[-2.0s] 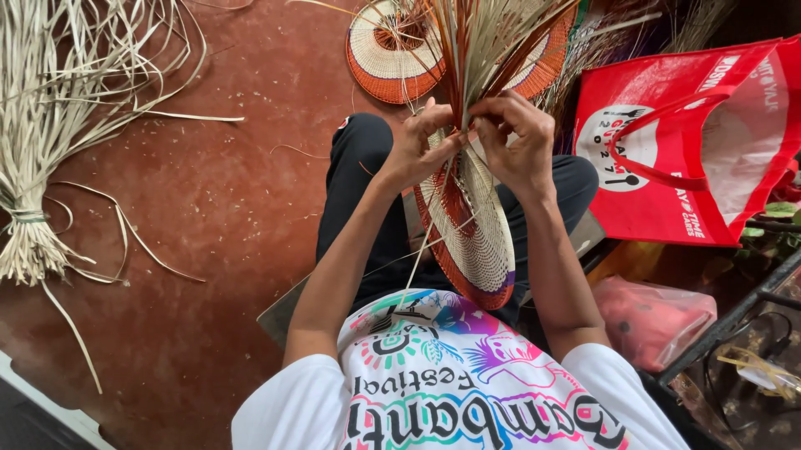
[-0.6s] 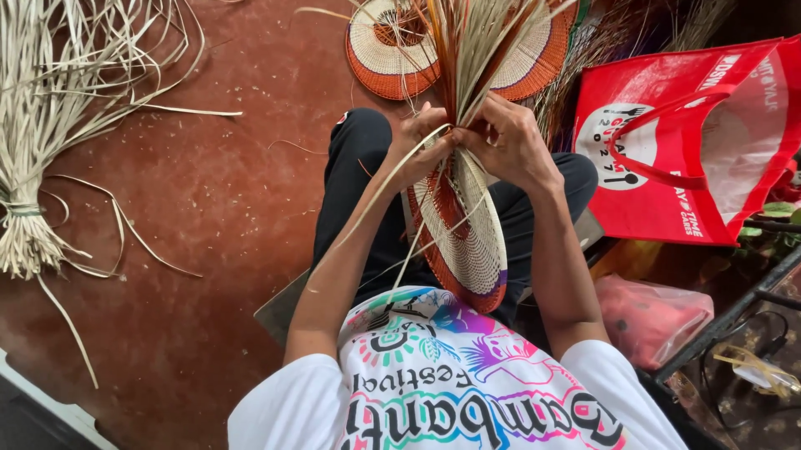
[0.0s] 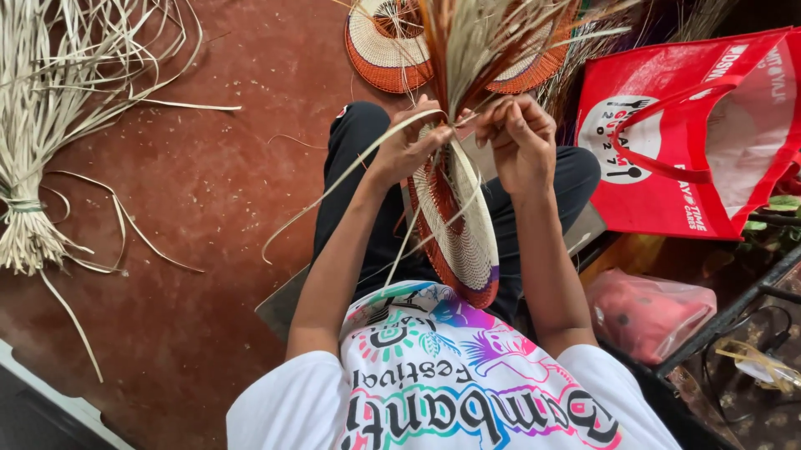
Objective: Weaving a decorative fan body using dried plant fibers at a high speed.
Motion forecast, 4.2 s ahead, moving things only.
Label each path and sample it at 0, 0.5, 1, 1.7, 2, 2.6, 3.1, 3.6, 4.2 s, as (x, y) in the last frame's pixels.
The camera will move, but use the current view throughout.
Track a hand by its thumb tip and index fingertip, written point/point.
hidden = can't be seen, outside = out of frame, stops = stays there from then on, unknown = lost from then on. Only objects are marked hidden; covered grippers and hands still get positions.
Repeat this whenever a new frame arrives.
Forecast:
round cream and orange woven fan with loose fiber ends: (453, 206) (451, 208) (446, 202) (454, 205) (453, 210) (441, 205) (434, 199) (446, 196) (451, 208)
left hand: (452, 132)/(453, 133) (451, 128)/(457, 129) (446, 118)/(453, 115) (461, 129)/(456, 146) (452, 136)/(454, 138) (431, 145)/(451, 138) (403, 140)/(426, 137) (414, 144)/(439, 130) (447, 139)/(469, 129)
right hand: (513, 106)/(497, 120) (489, 143)/(476, 154) (601, 213)/(552, 221) (472, 120)/(465, 117) (459, 118)/(464, 122) (522, 104)/(529, 106) (575, 119)/(571, 127) (800, 107)/(768, 111) (478, 140)/(476, 133)

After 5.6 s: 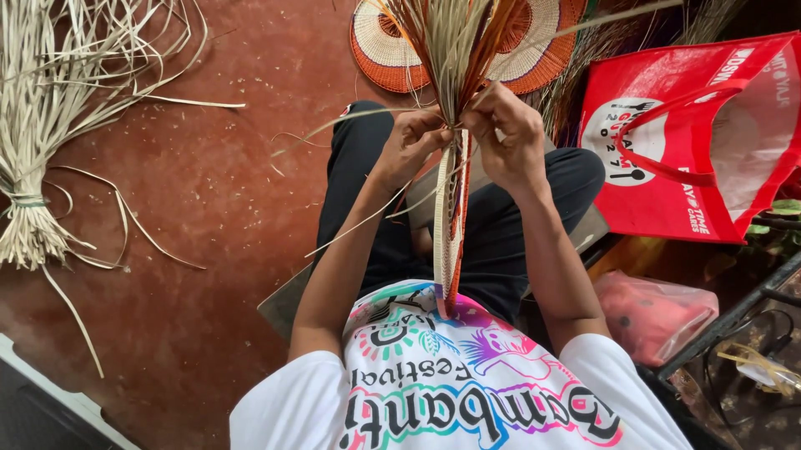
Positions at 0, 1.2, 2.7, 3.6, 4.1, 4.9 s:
round cream and orange woven fan with loose fiber ends: (451, 206) (447, 207) (432, 191) (437, 163) (460, 182) (466, 193)
left hand: (455, 135)/(445, 146) (443, 133)/(455, 120) (430, 113)/(421, 115) (431, 84)/(435, 89) (484, 100)/(459, 122) (502, 128)/(479, 140)
right hand: (464, 111)/(465, 121) (450, 115)/(454, 108) (441, 155)/(441, 164) (461, 215)/(461, 217) (509, 176)/(506, 188) (519, 149)/(516, 161)

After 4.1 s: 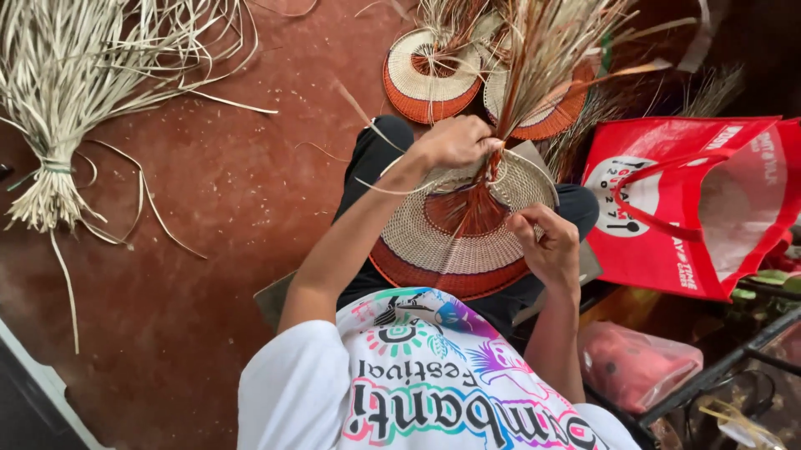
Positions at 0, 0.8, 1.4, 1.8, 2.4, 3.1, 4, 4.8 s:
left hand: (500, 142)/(474, 158) (512, 171)/(489, 178) (512, 152)/(492, 159) (504, 161)/(493, 157) (492, 178)/(490, 173) (512, 160)/(504, 168) (496, 166)/(495, 171) (489, 156)/(502, 152)
right hand: (512, 215)/(508, 226) (525, 192)/(521, 203) (564, 170)/(553, 179) (514, 182)/(518, 173) (506, 153)/(511, 144) (607, 105)/(633, 49) (524, 146)/(522, 141) (516, 159)/(522, 153)

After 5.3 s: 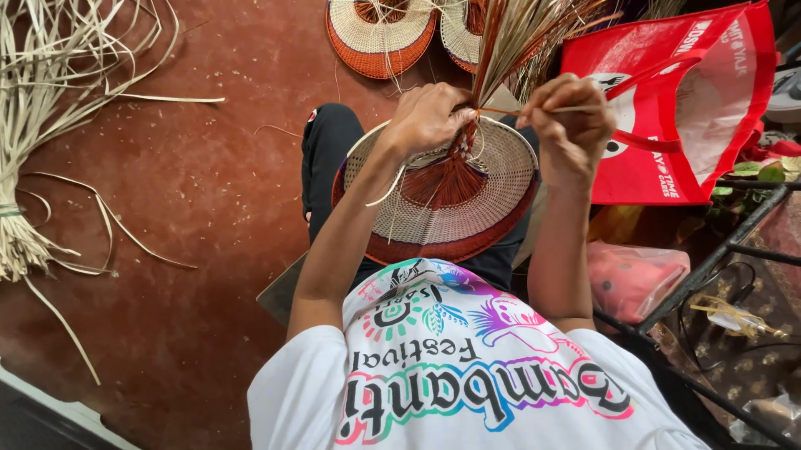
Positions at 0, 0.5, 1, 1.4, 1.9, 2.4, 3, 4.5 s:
right hand: (531, 114)/(548, 111) (493, 98)/(499, 100) (497, 106)/(508, 101) (489, 108)/(503, 100) (485, 123)/(496, 112) (479, 117)/(488, 109) (610, 91)/(628, 90) (511, 98)/(511, 98)

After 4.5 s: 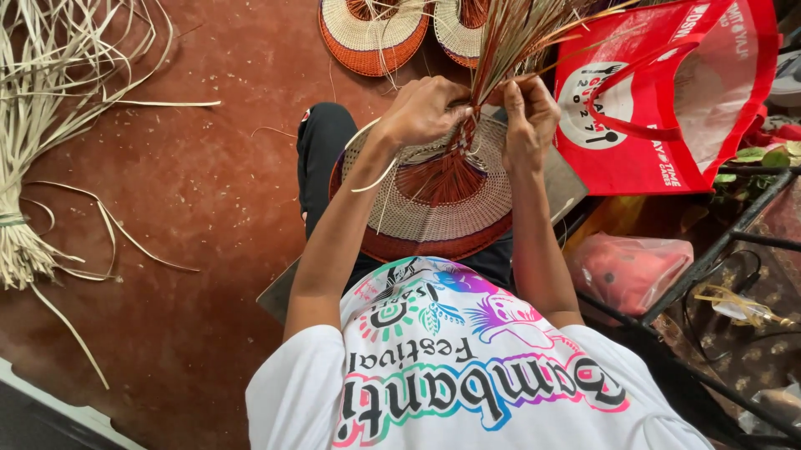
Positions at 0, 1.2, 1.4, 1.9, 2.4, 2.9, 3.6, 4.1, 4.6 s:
right hand: (503, 89)/(503, 89) (482, 100)/(488, 102) (497, 94)/(501, 96) (466, 134)/(471, 126) (490, 98)/(490, 91) (473, 111)/(482, 111) (486, 110)/(508, 83) (480, 103)/(488, 96) (461, 124)/(469, 121)

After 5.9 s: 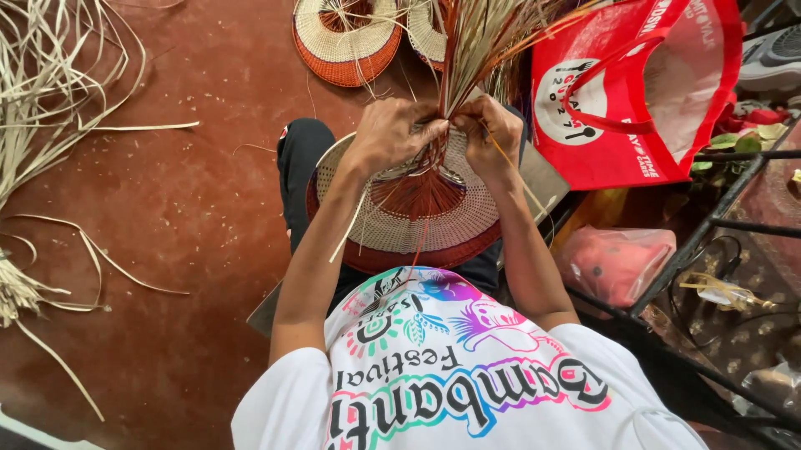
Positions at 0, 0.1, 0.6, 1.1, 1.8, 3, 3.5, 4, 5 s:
round cream and orange woven fan with loose fiber ends: (418, 191) (418, 192) (416, 189) (433, 180) (434, 189) stops
left hand: (445, 118)/(440, 109) (445, 120)/(440, 111) (441, 111)/(427, 104) (441, 110)/(443, 107) (441, 128)/(446, 119) (441, 127)/(445, 122) (444, 133)/(451, 123) (445, 131)/(450, 126) (447, 133)/(456, 121)
right hand: (454, 110)/(459, 118) (455, 114)/(461, 120) (445, 148)/(447, 155) (514, 274)/(502, 251) (462, 109)/(463, 101) (477, 117)/(470, 111) (463, 108)/(465, 99) (469, 123)/(465, 110) (462, 124)/(466, 122)

